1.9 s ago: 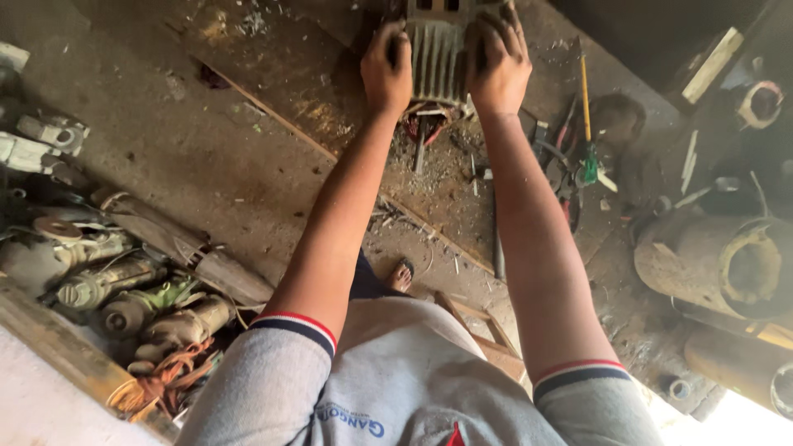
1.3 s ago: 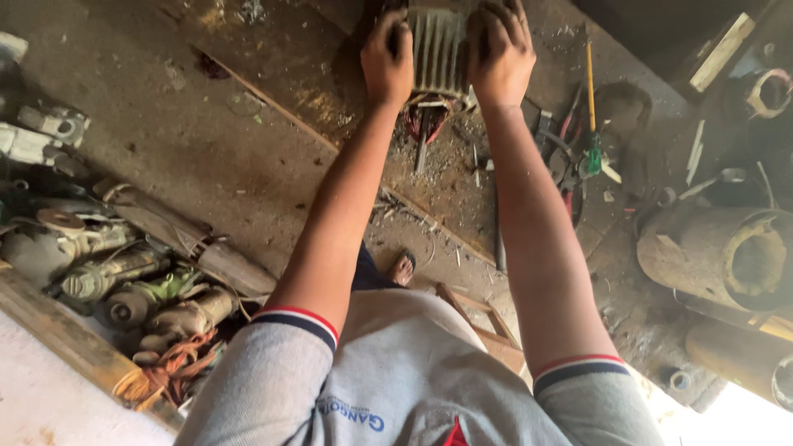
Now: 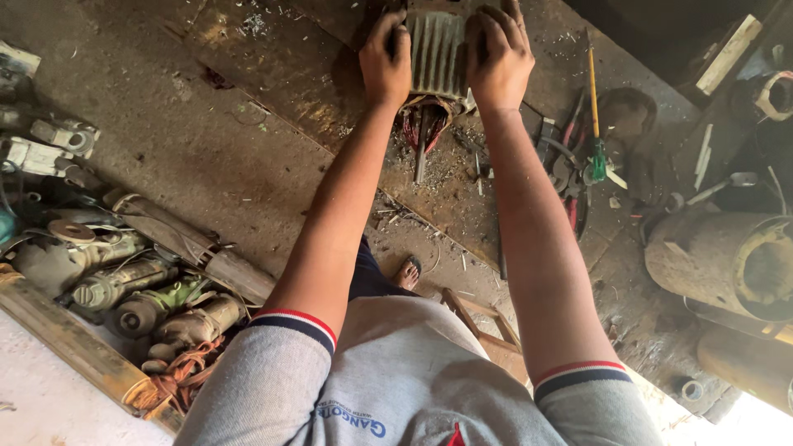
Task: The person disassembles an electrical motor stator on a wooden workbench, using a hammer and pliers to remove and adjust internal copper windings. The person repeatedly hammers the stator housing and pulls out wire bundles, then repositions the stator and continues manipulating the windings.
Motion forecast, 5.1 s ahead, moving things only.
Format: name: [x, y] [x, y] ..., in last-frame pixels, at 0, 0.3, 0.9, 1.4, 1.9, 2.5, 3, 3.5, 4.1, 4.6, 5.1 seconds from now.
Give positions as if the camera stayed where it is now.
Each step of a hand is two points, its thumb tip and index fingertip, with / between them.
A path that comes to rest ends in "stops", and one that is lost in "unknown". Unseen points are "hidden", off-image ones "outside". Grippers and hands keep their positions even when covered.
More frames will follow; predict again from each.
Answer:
right hand: [479, 27]/[481, 13] [478, 27]/[478, 15] [478, 30]/[476, 23] [480, 27]/[478, 20] [479, 28]/[478, 20] [483, 25]/[482, 16] [482, 24]/[481, 15] [477, 26]/[478, 16] [478, 24]/[480, 14] [478, 24]/[481, 13] [506, 38]/[511, 22]

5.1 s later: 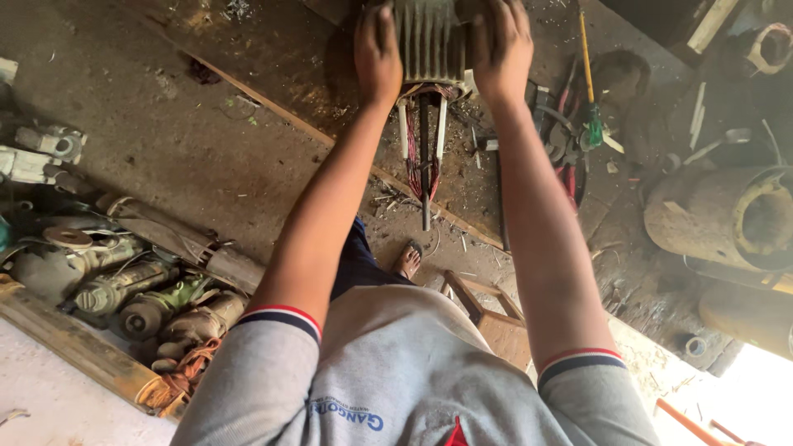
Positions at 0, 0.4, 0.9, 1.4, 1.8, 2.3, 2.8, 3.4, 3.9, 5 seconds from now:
ribbed metal motor stator housing: [431, 31] [436, 55] [436, 55] [436, 55] [436, 55] [436, 55] [436, 55] [436, 55] [436, 55] [440, 77]
wire coil with white insulation sleeves: [404, 131] [416, 131] [415, 134] [411, 129] [412, 129] [411, 130] [414, 127] [413, 132] [415, 140] [390, 161]
left hand: [382, 23]/[384, 7] [423, 135]/[411, 132] [420, 137]/[409, 136] [417, 124]/[412, 134] [417, 121]/[414, 129] [421, 120]/[413, 125] [421, 100]/[414, 117] [419, 108]/[413, 116] [417, 111]/[421, 121] [374, 148]/[396, 169]
right hand: [485, 20]/[489, 3] [451, 139]/[455, 135] [449, 135]/[461, 135] [441, 132]/[451, 148] [447, 133]/[451, 145] [437, 152]/[429, 162] [442, 161]/[436, 172] [443, 164]/[440, 171] [449, 145]/[474, 136] [438, 70]/[442, 67]

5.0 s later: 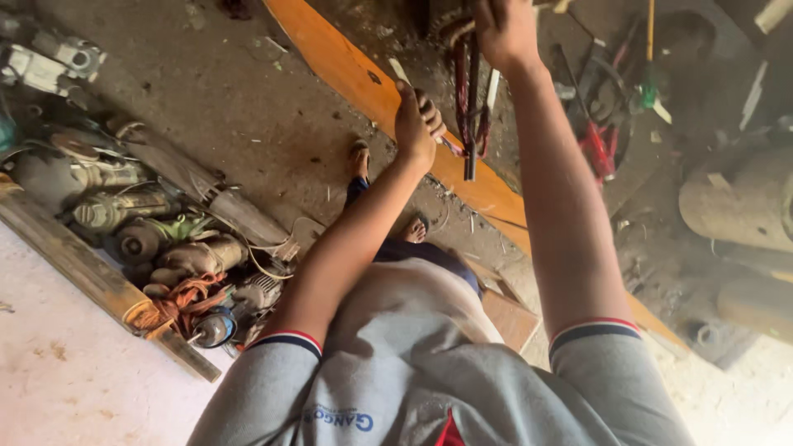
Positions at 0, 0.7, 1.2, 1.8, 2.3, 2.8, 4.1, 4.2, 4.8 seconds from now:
bare copper winding bundle: [466, 93] [466, 93] [466, 93] [483, 89] [477, 98] [481, 86] [492, 253] [500, 276] [553, 289]
wire coil with white insulation sleeves: [411, 93] [424, 239] [532, 179] [642, 349] [712, 146] [634, 111] stops
left hand: [396, 79]/[416, 106] [418, 236]/[433, 222] [472, 126]/[440, 98] [473, 104]/[476, 122] [476, 106]/[470, 111] [473, 84]/[466, 94] [468, 222]/[468, 233] [473, 236]/[476, 250] [499, 242]/[483, 234]
right hand: outside [451, 223]/[452, 214] [541, 200]/[507, 194] [605, 343]/[582, 337] [691, 156]/[672, 140] [495, 72]/[493, 79] [492, 236]/[484, 239] [498, 252]/[491, 255] [537, 224]/[557, 215]

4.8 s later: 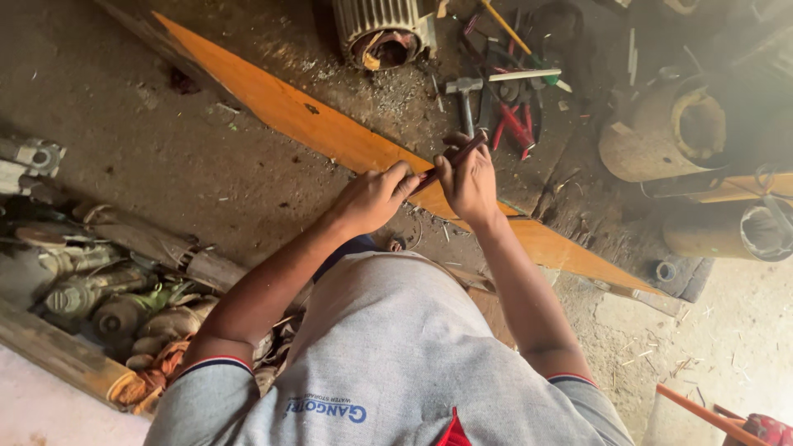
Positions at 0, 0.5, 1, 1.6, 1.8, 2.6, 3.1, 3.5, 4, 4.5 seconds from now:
ribbed metal motor stator housing: [384, 21] [384, 21] [384, 21] [384, 21] [384, 21] [391, 4] [391, 4] [387, 0] [390, 2] [392, 9]
bare copper winding bundle: [434, 173] [408, 126] [450, 81] outside stops
red-handled screwdriver: [504, 109] [504, 109] [504, 109] [504, 109] [504, 109] [451, 106] [424, 66] outside [394, 18] [397, 83]
left hand: [417, 186]/[407, 187] [384, 128]/[371, 135] [354, 109]/[350, 72] [304, 117]/[298, 96] [305, 106]/[299, 87] outside outside outside stops
right hand: [442, 159]/[453, 144] [436, 126]/[436, 130] [485, 115]/[470, 121] [481, 89]/[480, 89] [440, 130]/[441, 126] [453, 125]/[465, 102] [431, 95]/[427, 67] [424, 3]/[414, 4] [401, 48]/[396, 27] [398, 98]/[407, 88]

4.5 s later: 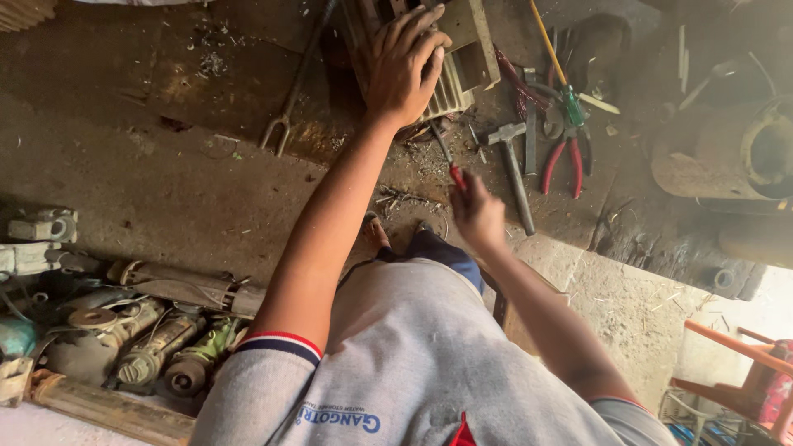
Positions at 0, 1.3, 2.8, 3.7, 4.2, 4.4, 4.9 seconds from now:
ribbed metal motor stator housing: [421, 59] [426, 61] [418, 40] [425, 25] [426, 26] [424, 26] [420, 21]
red-handled screwdriver: [455, 170] [570, 167] [587, 89] stops
left hand: [439, 42]/[440, 39] [428, 128]/[421, 115] [401, 56]/[370, 27] [398, 38]/[371, 1] [392, 40]/[371, 1] [393, 39]/[370, 2] [400, 36]/[368, 2]
right hand: [453, 178]/[460, 164] [552, 179]/[563, 171] outside outside outside/[476, 0] outside outside

